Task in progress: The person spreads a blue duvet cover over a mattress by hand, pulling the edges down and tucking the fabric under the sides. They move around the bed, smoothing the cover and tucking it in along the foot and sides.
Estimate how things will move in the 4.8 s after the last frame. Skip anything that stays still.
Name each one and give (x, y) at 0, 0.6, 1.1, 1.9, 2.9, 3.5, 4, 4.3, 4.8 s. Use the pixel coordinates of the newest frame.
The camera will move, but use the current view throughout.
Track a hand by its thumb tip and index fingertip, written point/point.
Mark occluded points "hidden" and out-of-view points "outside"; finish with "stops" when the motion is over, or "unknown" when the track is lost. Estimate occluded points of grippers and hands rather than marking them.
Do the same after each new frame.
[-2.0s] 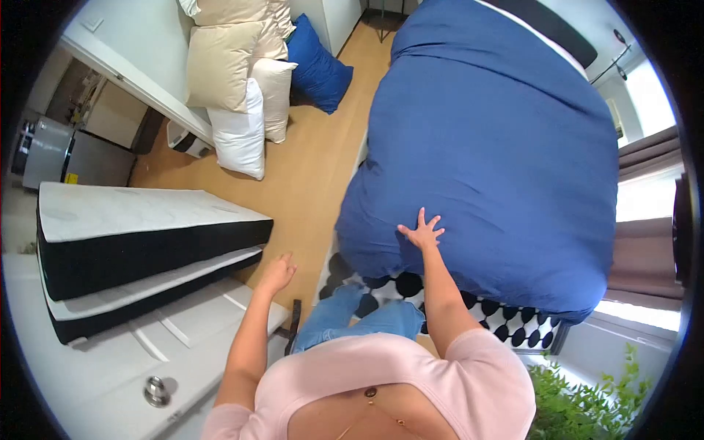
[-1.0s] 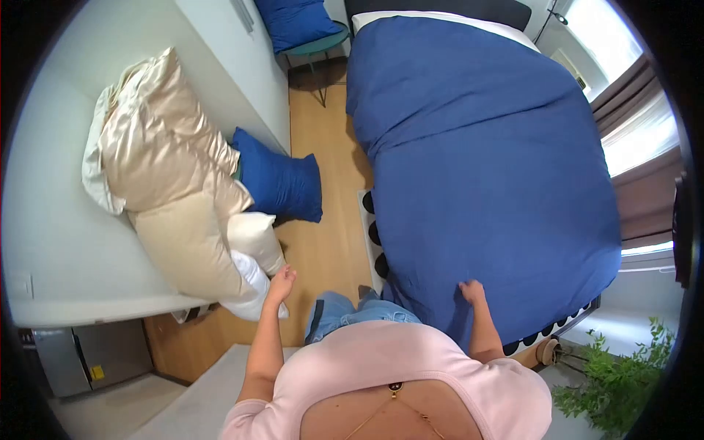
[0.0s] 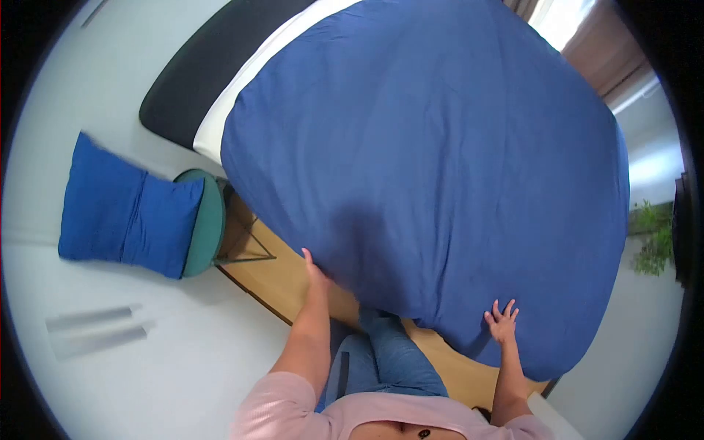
blue duvet cover: (429, 165) (427, 153) (447, 154) (434, 161) (421, 186) (395, 177) (398, 184) (392, 184) (427, 185)
left hand: (307, 249)/(321, 249) (224, 259)/(219, 261) (289, 170)/(284, 172) (259, 141)/(256, 139) (254, 189)/(266, 163) (237, 176)/(226, 177) (281, 239)/(281, 234) (250, 226)/(248, 217) (240, 211)/(238, 202)
right hand: (486, 313)/(497, 301) (427, 319)/(441, 316) (370, 248)/(382, 253) (348, 286)/(347, 289) (334, 306)/(320, 304) (323, 301)/(314, 296) (319, 314)/(311, 307) (387, 321)/(383, 312) (391, 328)/(381, 330)

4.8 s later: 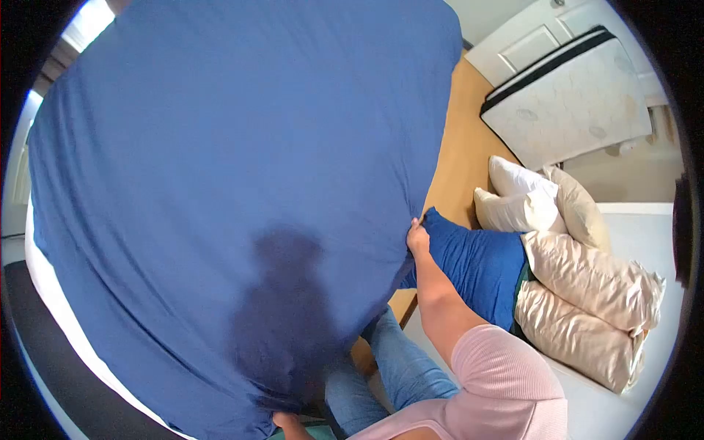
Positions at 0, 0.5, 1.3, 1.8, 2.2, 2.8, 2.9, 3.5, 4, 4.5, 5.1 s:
blue duvet cover: (236, 187) (260, 108) (352, 31) outside outside (197, 147) stops
left hand: (294, 400)/(284, 401) (238, 384)/(223, 397) (324, 184)/(285, 160) outside outside outside outside outside outside outside outside
right hand: (412, 222)/(413, 231) (428, 139)/(418, 146) (463, 97)/(453, 104) (484, 40)/(476, 43) (474, 55)/(476, 61) (472, 8)/(472, 12) outside outside outside unknown

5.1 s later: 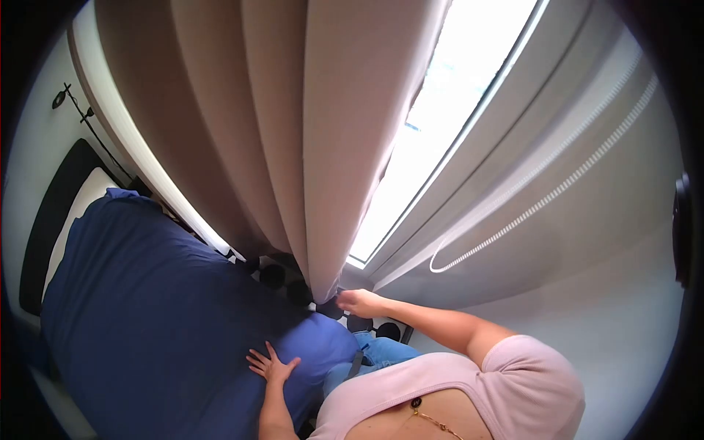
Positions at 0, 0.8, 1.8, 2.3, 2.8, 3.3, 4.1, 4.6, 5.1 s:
blue duvet cover: (154, 324) (154, 324) (154, 324) (93, 275) (80, 259) (91, 265) (80, 215) (86, 226) (93, 236)
left hand: (300, 362)/(263, 344) (287, 352)/(256, 346) (169, 324)/(169, 325) (128, 251)/(126, 263) unknown
right hand: (340, 307)/(338, 305) (244, 265)/(236, 260) (132, 210)/(134, 211) (118, 240)/(114, 239) (108, 185)/(108, 185) (117, 167)/(118, 169) (101, 169)/(103, 170) unknown

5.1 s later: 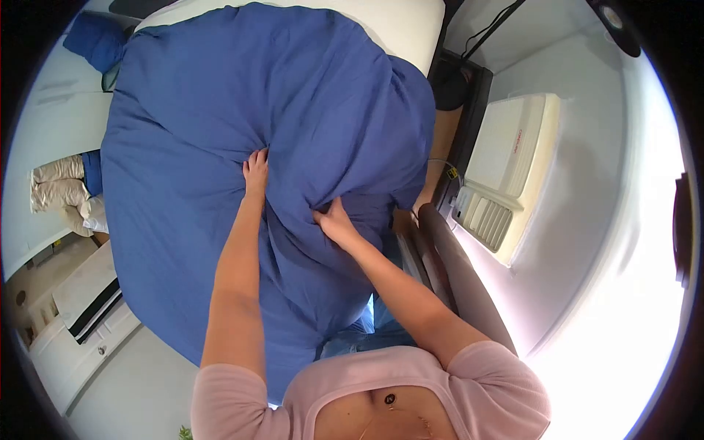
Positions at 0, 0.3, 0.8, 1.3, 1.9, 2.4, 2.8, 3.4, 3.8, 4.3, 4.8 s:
blue duvet cover: (264, 176) (261, 192) (261, 184) (262, 187) (270, 177) (256, 169) (294, 170) (260, 176) (287, 197) (283, 196) (300, 190)
left hand: (262, 165)/(267, 154) (222, 156)/(221, 140) (262, 147)/(254, 124) (279, 155)/(272, 131) (292, 143)/(285, 124) (323, 90)/(326, 80) (295, 11)/(286, 6) (324, 161)/(328, 146) (298, 128)/(292, 117) (296, 142)/(298, 129) (361, 88)/(367, 74)
right hand: (317, 207)/(329, 185) (421, 181)/(422, 185) (384, 182)/(374, 181) (379, 199)/(377, 199) (381, 199)/(383, 197) (367, 173)/(358, 173) (491, 203)/(492, 195) (332, 202)/(343, 181) (435, 214)/(440, 208) (434, 196)/(432, 198) (424, 189)/(417, 186)

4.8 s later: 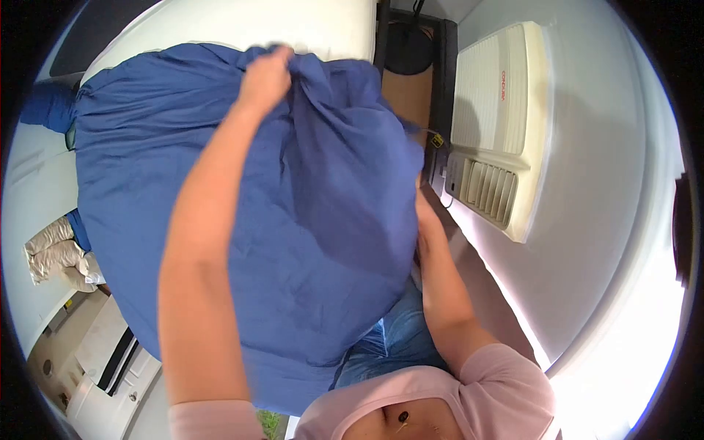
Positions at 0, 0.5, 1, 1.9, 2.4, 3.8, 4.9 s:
blue duvet cover: (248, 209) (250, 205) (249, 228) (258, 288) (263, 303) (267, 343) (198, 310)
left hand: (282, 69)/(286, 51) (231, 28)/(197, 5) (313, 323)/(312, 313) (349, 365)/(344, 357) (355, 358)/(343, 348) (379, 399)/(389, 394) (272, 372)/(260, 365)
right hand: (395, 172)/(387, 170) (437, 191)/(435, 187) (389, 217)/(377, 213) (378, 245)/(368, 243) (406, 249)/(394, 245) (428, 279)/(445, 280) (321, 311)/(327, 299)

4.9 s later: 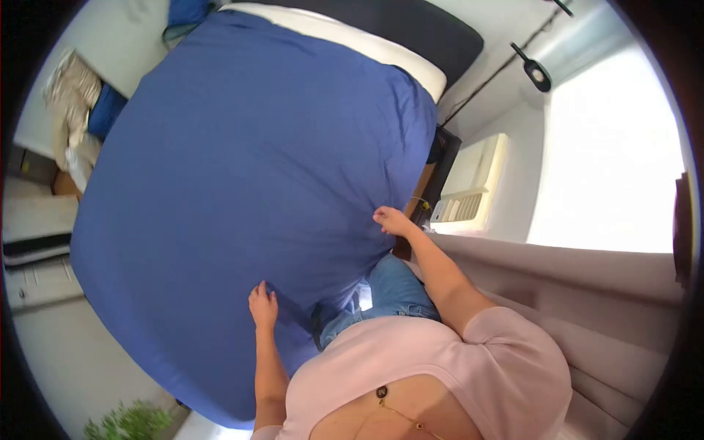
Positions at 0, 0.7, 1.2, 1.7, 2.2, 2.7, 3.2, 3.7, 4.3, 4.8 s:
blue duvet cover: (253, 192) (300, 137) (307, 131) (320, 134) (323, 129) (328, 127) (322, 133) (323, 132) (333, 127) (315, 139)
left hand: (271, 295)/(261, 284) (317, 216)/(301, 203) (308, 212)/(291, 202) (380, 128)/(377, 113) (381, 129)/(379, 113) (369, 122)/(376, 110) (386, 126)/(393, 118) (368, 135)/(379, 117) (366, 130)/(379, 114) (365, 131)/(375, 119)
right hand: (375, 218)/(377, 217) (410, 150)/(416, 161) (445, 152)/(450, 156) (408, 144)/(417, 148) (408, 168)/(420, 148) (430, 164)/(430, 163) (411, 152)/(411, 151) (409, 163)/(420, 147) (430, 164)/(429, 153) (403, 168)/(415, 152)

